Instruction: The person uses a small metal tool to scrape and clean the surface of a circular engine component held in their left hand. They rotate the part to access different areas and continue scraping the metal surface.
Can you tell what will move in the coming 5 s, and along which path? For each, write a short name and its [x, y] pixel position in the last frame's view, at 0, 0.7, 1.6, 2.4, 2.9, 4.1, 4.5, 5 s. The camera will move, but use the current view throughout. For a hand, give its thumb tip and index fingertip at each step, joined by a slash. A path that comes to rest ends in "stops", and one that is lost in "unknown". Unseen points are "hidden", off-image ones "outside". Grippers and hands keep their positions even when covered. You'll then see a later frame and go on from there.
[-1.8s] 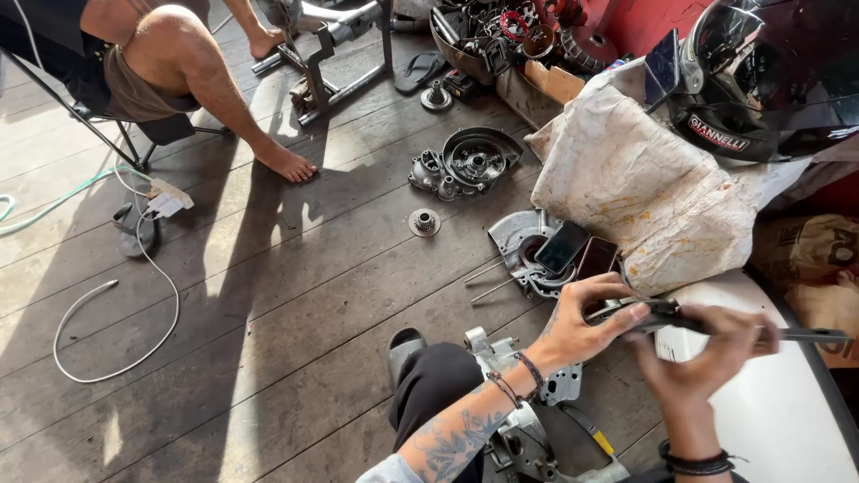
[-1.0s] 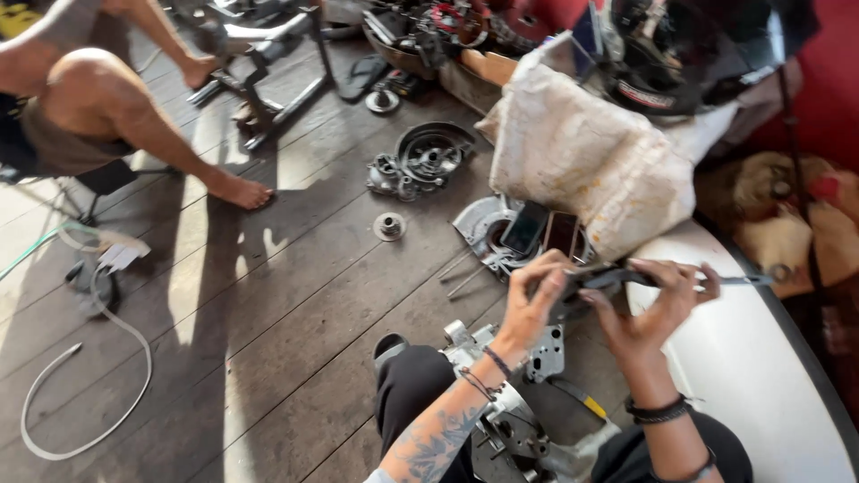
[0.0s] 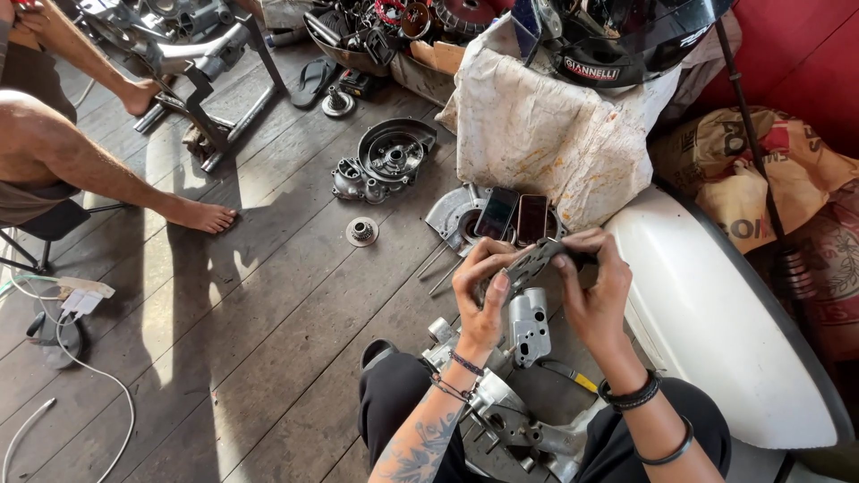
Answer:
round metal plate with holes: [526, 268] [528, 269] [514, 280] [506, 271] stops
long dark metal scraper: [580, 258] [546, 301] [543, 286] [516, 303] [514, 313] [531, 293] [514, 316] [519, 317]
left hand: [504, 274]/[528, 256] [521, 280]/[536, 249] [513, 289]/[524, 259] [477, 269]/[511, 258] [465, 275]/[511, 270] [455, 269]/[507, 257] [458, 263]/[491, 272] [465, 256]/[504, 258]
right hand: [556, 250]/[567, 248] [558, 253]/[558, 264] [548, 257]/[554, 266] [506, 301]/[509, 300] [499, 307]/[505, 307] [517, 285]/[525, 281] [502, 313]/[507, 302] [504, 310]/[514, 308]

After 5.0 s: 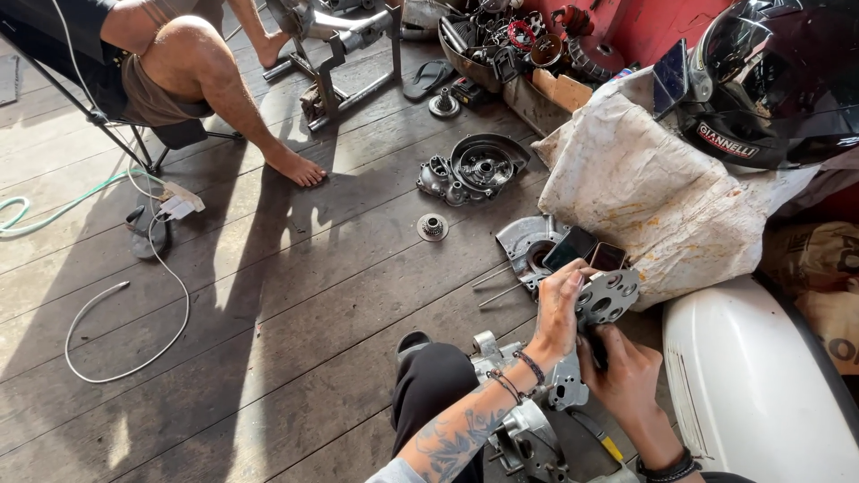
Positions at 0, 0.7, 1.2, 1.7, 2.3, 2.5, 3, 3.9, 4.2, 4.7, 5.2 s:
round metal plate with holes: [607, 298] [550, 281] [572, 300] [588, 299] [565, 295] [557, 293] [538, 292] [549, 286] [564, 283] [555, 279] [556, 278]
long dark metal scraper: [597, 349] [591, 336] [586, 360] [613, 346] [602, 346] [582, 357] [589, 346] [612, 334] [613, 337] [604, 347] [577, 356]
left hand: [579, 270]/[607, 286] [522, 268]/[486, 217] [533, 285]/[568, 273] [559, 292]/[595, 272] [525, 286]/[557, 270] [515, 272]/[540, 265] [494, 260]/[521, 252] [510, 276]/[532, 249] [533, 271]/[546, 250] [521, 271]/[530, 249] [518, 267]/[543, 242]
right hand: [583, 337]/[594, 339] [574, 324]/[581, 320] [570, 350]/[576, 345] [597, 331]/[605, 333] [587, 334]/[593, 341] [566, 344]/[574, 345] [578, 335]/[581, 334] [598, 325]/[602, 311] [604, 331]/[612, 323] [586, 338]/[595, 331] [563, 347]/[569, 342]

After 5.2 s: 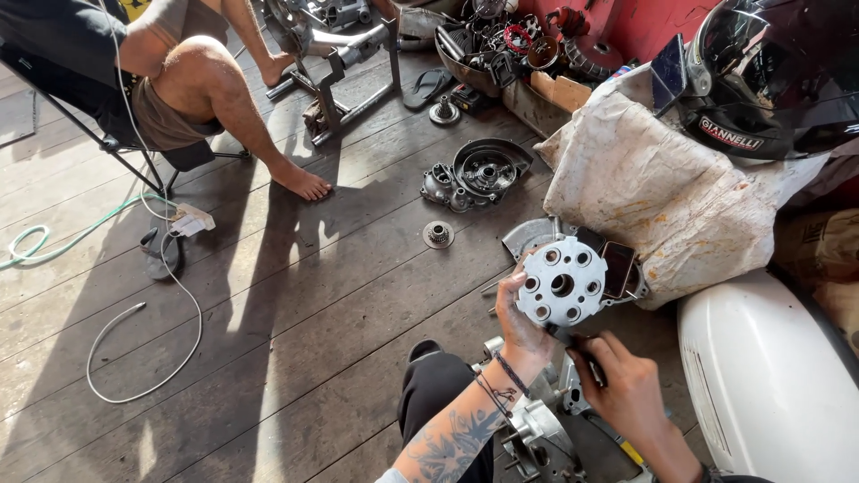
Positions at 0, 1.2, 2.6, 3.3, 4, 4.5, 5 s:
round metal plate with holes: [561, 284] [585, 312] [566, 311] [567, 309] [564, 307] [578, 315] [583, 319]
long dark metal scraper: [588, 362] [652, 351] [592, 357] [594, 355] [577, 366] [596, 357] [602, 357]
left hand: [523, 276]/[546, 248] [585, 271]/[606, 260] [573, 282]/[583, 265] [573, 276]/[580, 263] [570, 273]/[575, 262] [586, 285]/[597, 274] [593, 296]/[600, 276]
right hand: [573, 354]/[578, 348] [634, 338]/[645, 341] [578, 353]/[586, 348] [578, 350]/[589, 345] [561, 363]/[571, 359] [579, 347]/[587, 347] [585, 348]/[592, 347]

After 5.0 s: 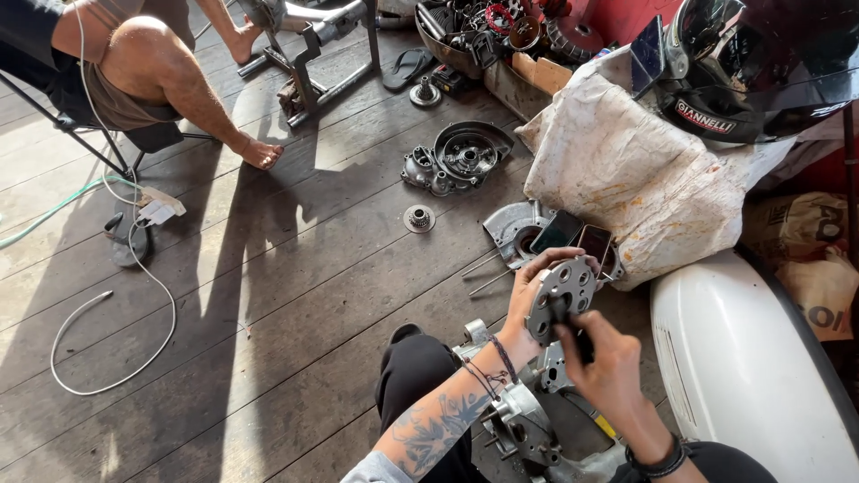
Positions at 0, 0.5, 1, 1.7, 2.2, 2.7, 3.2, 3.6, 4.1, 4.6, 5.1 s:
round metal plate with holes: [561, 301] [562, 295] [575, 307] [566, 304] [576, 304] [574, 312] [571, 314] [584, 321] [576, 315] [584, 323] [570, 301]
long dark metal scraper: [578, 337] [564, 353] [609, 336] [585, 341] [581, 355] [579, 355] [599, 338] [598, 354] [593, 348] [618, 335] [569, 354]
left hand: [571, 277]/[578, 257] [566, 266]/[580, 253] [588, 271]/[603, 266] [585, 279]/[596, 263] [590, 276]/[604, 266] [590, 289]/[605, 276] [590, 279]/[603, 278] [600, 288]/[623, 289] [585, 285]/[610, 277] [589, 298]/[623, 288] [581, 270]/[593, 261]
right hand: [562, 329]/[569, 327] [545, 344]/[557, 339] [589, 322]/[602, 321] [568, 332]/[578, 333] [561, 343]/[574, 339] [560, 342]/[568, 342] [579, 321]/[588, 319] [575, 338]/[595, 342] [576, 335]/[588, 334] [600, 322]/[614, 324] [553, 345]/[564, 344]

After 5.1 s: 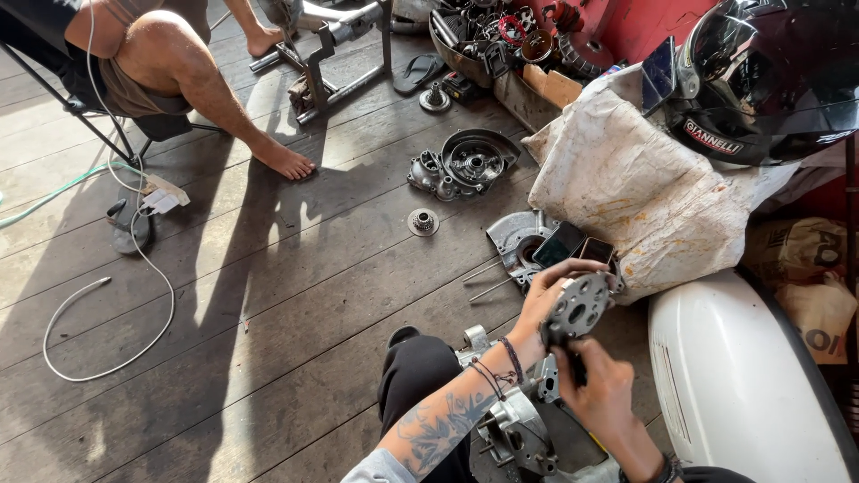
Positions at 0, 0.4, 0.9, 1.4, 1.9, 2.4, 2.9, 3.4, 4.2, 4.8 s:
round metal plate with holes: [577, 309] [574, 306] [575, 305] [572, 306] [569, 302] [567, 306] [563, 295] [569, 306] [571, 303] [593, 311]
long dark metal scraper: [573, 362] [575, 359] [577, 360] [594, 341] [564, 364] [592, 338] [565, 355] [600, 330] [577, 363] [602, 360]
left hand: [589, 279]/[602, 271] [583, 273]/[600, 265] [577, 280]/[602, 265] [580, 280]/[602, 266] [574, 267]/[592, 261] [568, 287]/[599, 264] [563, 269]/[583, 254] [574, 281]/[597, 265] [568, 285]/[594, 258] [596, 283]/[617, 270]
right hand: [558, 352]/[569, 351] [558, 349]/[569, 349] [559, 347]/[569, 348] [576, 328]/[585, 329] [544, 355]/[556, 353] [575, 317]/[579, 324] [546, 346]/[557, 344] [583, 315]/[590, 319] [556, 346]/[564, 349] [584, 345]/[589, 349]

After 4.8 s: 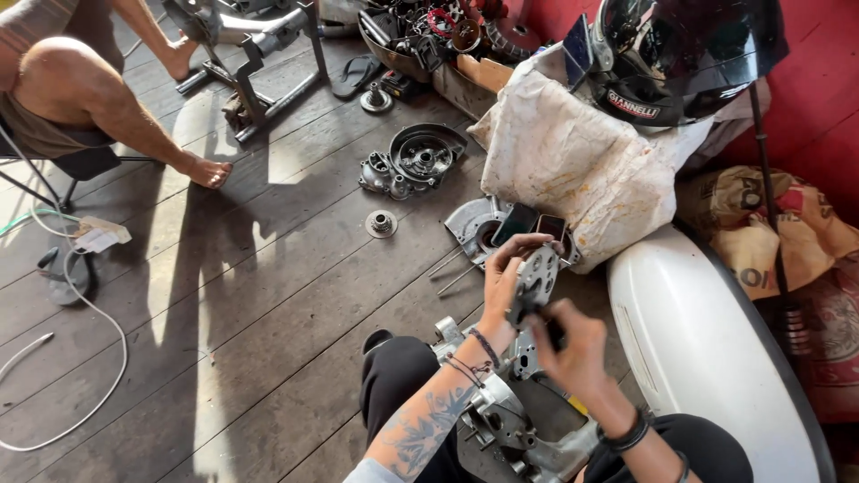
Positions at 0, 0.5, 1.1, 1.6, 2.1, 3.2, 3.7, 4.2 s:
long dark metal scraper: [552, 330] [520, 348] [529, 332] [540, 316] [541, 321] [540, 325] [535, 329] [559, 308]
left hand: [534, 257]/[551, 243] [509, 247]/[532, 239] [518, 248]/[531, 236] [519, 256]/[536, 239] [525, 255]/[542, 244] [524, 263]/[550, 240] [523, 265]/[550, 240] [530, 265]/[558, 245]
right hand: [532, 319]/[539, 321] [498, 338]/[510, 343] [510, 324]/[518, 327] [522, 305]/[531, 309] [520, 308]/[531, 309] [522, 311]/[526, 315] [519, 319]/[526, 322] [544, 290]/[545, 296]

